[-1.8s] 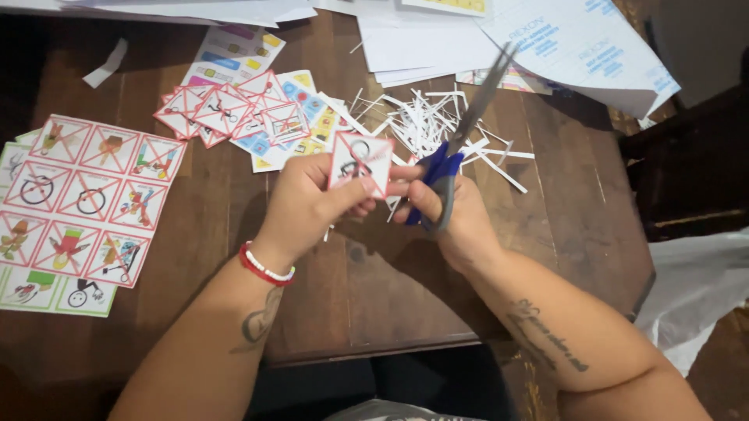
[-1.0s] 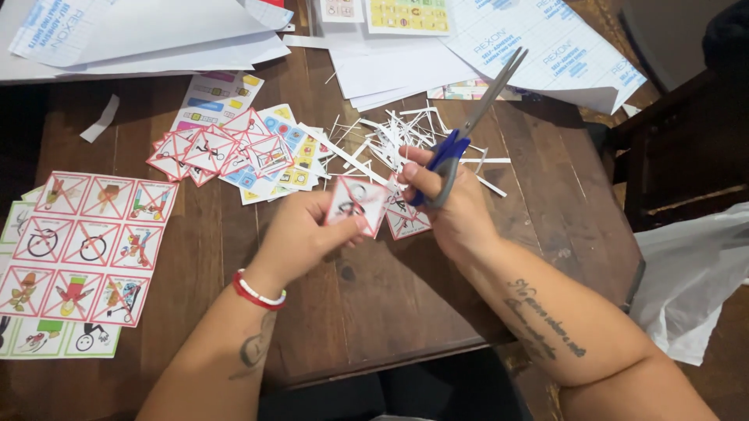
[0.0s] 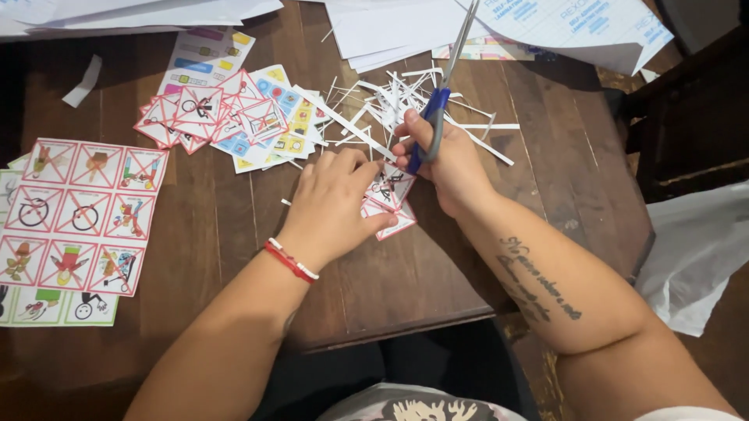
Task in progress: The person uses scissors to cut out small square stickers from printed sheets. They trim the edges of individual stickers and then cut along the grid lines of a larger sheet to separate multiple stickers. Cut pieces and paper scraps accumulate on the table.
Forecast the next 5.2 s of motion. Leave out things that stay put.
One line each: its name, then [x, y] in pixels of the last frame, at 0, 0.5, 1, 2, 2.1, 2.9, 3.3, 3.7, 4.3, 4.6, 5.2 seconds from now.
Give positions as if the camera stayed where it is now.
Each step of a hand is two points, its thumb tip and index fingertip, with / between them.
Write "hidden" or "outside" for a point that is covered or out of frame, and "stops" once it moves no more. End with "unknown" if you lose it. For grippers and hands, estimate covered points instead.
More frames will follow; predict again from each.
blue and grey scissors: [444, 89] [431, 95] [381, 142] [391, 136] [395, 134] [408, 126] [412, 126] [409, 131] [412, 125] [413, 116] [390, 150]
red-bordered sticker with black drawing: [390, 196] [386, 202] [372, 214] [361, 209] [364, 207] [345, 179] [356, 168] [357, 174] [203, 109] [183, 110] [183, 110]
yellow picture card: [293, 127] [293, 127] [293, 127] [293, 127] [293, 127] [293, 127] [293, 127] [293, 127] [293, 127] [295, 116] [308, 126]
left hand: [391, 222]/[379, 172] [379, 241]/[381, 182] [373, 241]/[365, 195] [369, 228]/[359, 199] [369, 223]/[360, 200] [359, 186]/[355, 171] [358, 183]/[354, 138] [345, 170]/[331, 124] [233, 112]/[174, 86] [344, 175]/[300, 137] [308, 166]/[283, 127]
right hand: [406, 111]/[396, 133] [397, 124]/[393, 147] [367, 182]/[378, 192] [370, 168]/[368, 193] [373, 166]/[369, 191] [362, 175]/[372, 163] [368, 175]/[377, 154] [371, 183]/[379, 164] [373, 176]/[375, 165] [375, 161]/[377, 156] [365, 174]/[373, 161]

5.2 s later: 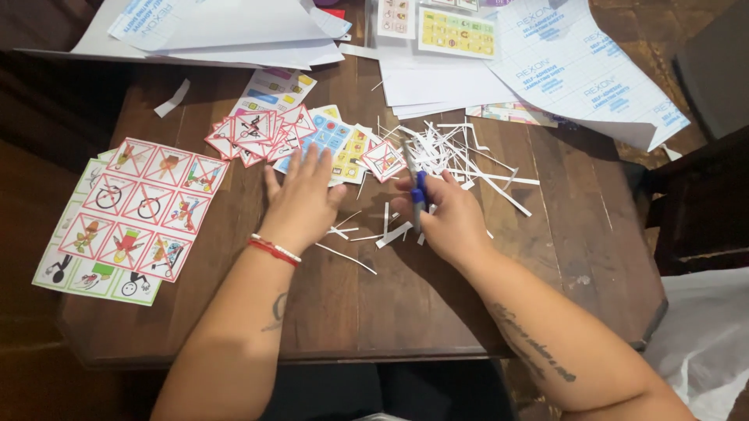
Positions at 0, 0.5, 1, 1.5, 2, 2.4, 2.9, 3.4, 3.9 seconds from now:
blue and grey scissors: [417, 182] [452, 151] [422, 169] [423, 171] [478, 145] [475, 146] [478, 144] [476, 144] [556, 124]
red-bordered sticker with colored drawing: [383, 160] [383, 160] [364, 148] [288, 109] [291, 120] stops
blue picture card: [316, 143] [317, 146] [315, 138] [297, 125] [300, 140] stops
yellow picture card: [349, 154] [348, 153] [349, 158] [334, 145] stops
pile of white paper strips: [440, 156] [440, 156] [440, 156] [440, 156] [437, 159] [437, 164] [437, 164] [437, 164] [451, 168]
left hand: [343, 187]/[327, 153] [439, 257]/[421, 203] [366, 181]/[345, 151] [352, 176]/[317, 146] [448, 212]/[426, 160] [394, 230]/[342, 188] [402, 232]/[343, 183] [416, 257]/[363, 206] [465, 230]/[429, 171]
right hand: [392, 200]/[401, 190] [419, 170]/[425, 163] [398, 192]/[404, 185] [404, 193]/[410, 186] [439, 160]/[443, 162] [436, 163]/[440, 166] [436, 162]/[440, 164] [433, 162]/[436, 165] [510, 125]/[507, 132]

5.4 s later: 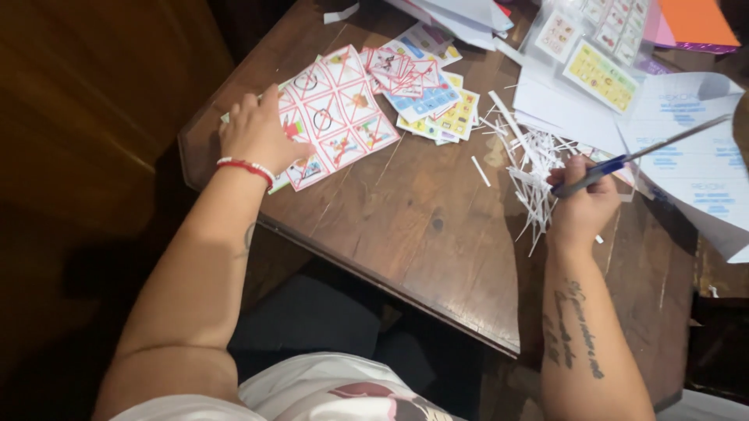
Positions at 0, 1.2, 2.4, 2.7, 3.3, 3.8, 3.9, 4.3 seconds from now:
blue and grey scissors: [620, 161] [608, 170] [537, 172] [532, 174] [601, 176] [607, 178] [604, 177] [543, 169]
red-bordered sheet of nine stickers: [324, 119] [350, 102] [424, 218] [438, 223] [502, 140] [512, 128] [510, 129] [470, 47]
left hand: [312, 150]/[272, 88] [287, 76]/[286, 59] [444, 160]/[455, 155] [455, 147]/[460, 158] [511, 212]/[498, 179] [487, 189]/[464, 202] [489, 192]/[469, 208] [485, 122]/[479, 143]
right hand: [576, 156]/[569, 164] [550, 166]/[590, 158] [490, 196]/[495, 192] [489, 203]/[495, 202] [547, 172]/[547, 170] [553, 164]/[557, 165] [552, 166]/[557, 168] [513, 179]/[498, 171]

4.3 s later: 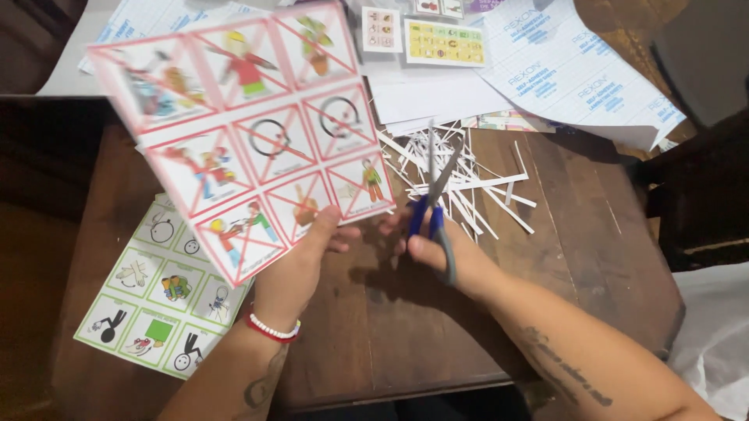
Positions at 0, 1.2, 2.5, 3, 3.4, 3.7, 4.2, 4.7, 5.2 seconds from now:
blue and grey scissors: [429, 202] [406, 247] [382, 269] [381, 267] [386, 267] [388, 266] [394, 265] stops
red-bordered sheet of nine stickers: [269, 138] [275, 154] [308, 163] [305, 163] [309, 162] [308, 162] [324, 166] [322, 168] [314, 172]
left hand: [338, 202]/[349, 219] [337, 233]/[339, 233] [353, 239]/[354, 246] [353, 239]/[351, 244] [356, 241]/[357, 242] [354, 240]/[354, 237] [361, 243]/[361, 243] [363, 244]/[364, 251] [362, 242]/[359, 257]
right hand: [404, 239]/[391, 221] [386, 297]/[381, 283] [372, 314]/[380, 313] [372, 316]/[382, 314] [374, 316]/[384, 313] [373, 315]/[388, 314] [380, 315]/[390, 312] [375, 312]/[393, 320] [377, 314]/[396, 316]

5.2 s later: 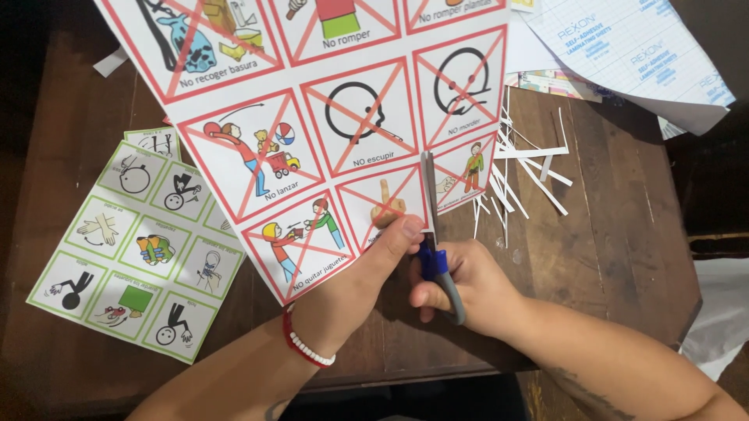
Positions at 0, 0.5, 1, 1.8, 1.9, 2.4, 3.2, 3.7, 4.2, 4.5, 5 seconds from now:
blue and grey scissors: [431, 240] [432, 240] [444, 232] [443, 231] [443, 231] [449, 233] [466, 235] [445, 215] [449, 211] stops
red-bordered sheet of nine stickers: [357, 115] [349, 113] [385, 129] [383, 131] [384, 131] [396, 136] [421, 146] [386, 146] [394, 151] stops
left hand: [414, 215]/[405, 232] [413, 217]/[396, 234] [427, 230]/[419, 229] [427, 233]/[425, 241] [430, 235]/[432, 251] [436, 233]/[432, 234] [275, 181]/[306, 141] [336, 162]/[334, 151] [346, 166]/[345, 157] stops
right hand: [410, 297]/[426, 297] [410, 296]/[426, 294] [417, 282]/[420, 278] [415, 283]/[422, 279] [415, 280]/[423, 278] [411, 275]/[421, 281] [420, 267]/[435, 272] [420, 268]/[437, 281] [427, 266]/[435, 288] [427, 269]/[438, 291] [427, 265]/[430, 280]

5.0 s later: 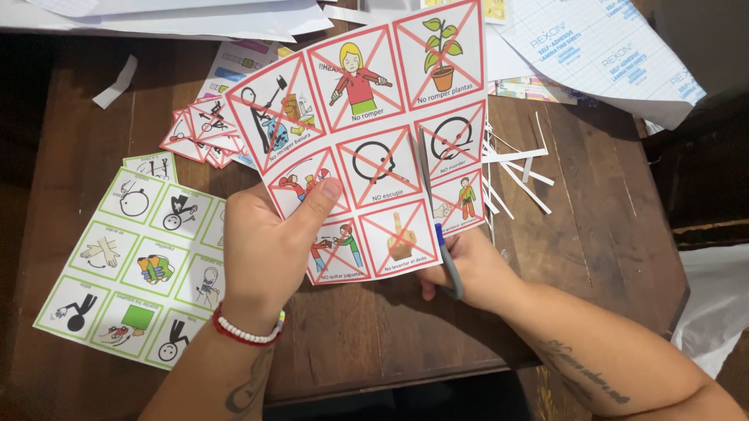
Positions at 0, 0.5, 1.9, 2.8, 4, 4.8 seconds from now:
blue and grey scissors: [434, 215] [433, 213] [435, 205] [437, 201] [442, 195] [447, 190]
red-bordered sheet of nine stickers: [376, 163] [375, 163] [382, 170] [388, 184] [395, 183] [404, 192]
left hand: [331, 181]/[333, 174] [329, 182]/[330, 171] [338, 185]/[340, 184] [347, 195]/[352, 196] [356, 198]/[358, 200] [368, 206]/[371, 198]
right hand: [416, 270]/[419, 284] [409, 264]/[419, 279] [415, 263]/[424, 277] [410, 246]/[420, 257] [406, 260]/[407, 253] [409, 242]/[409, 245]

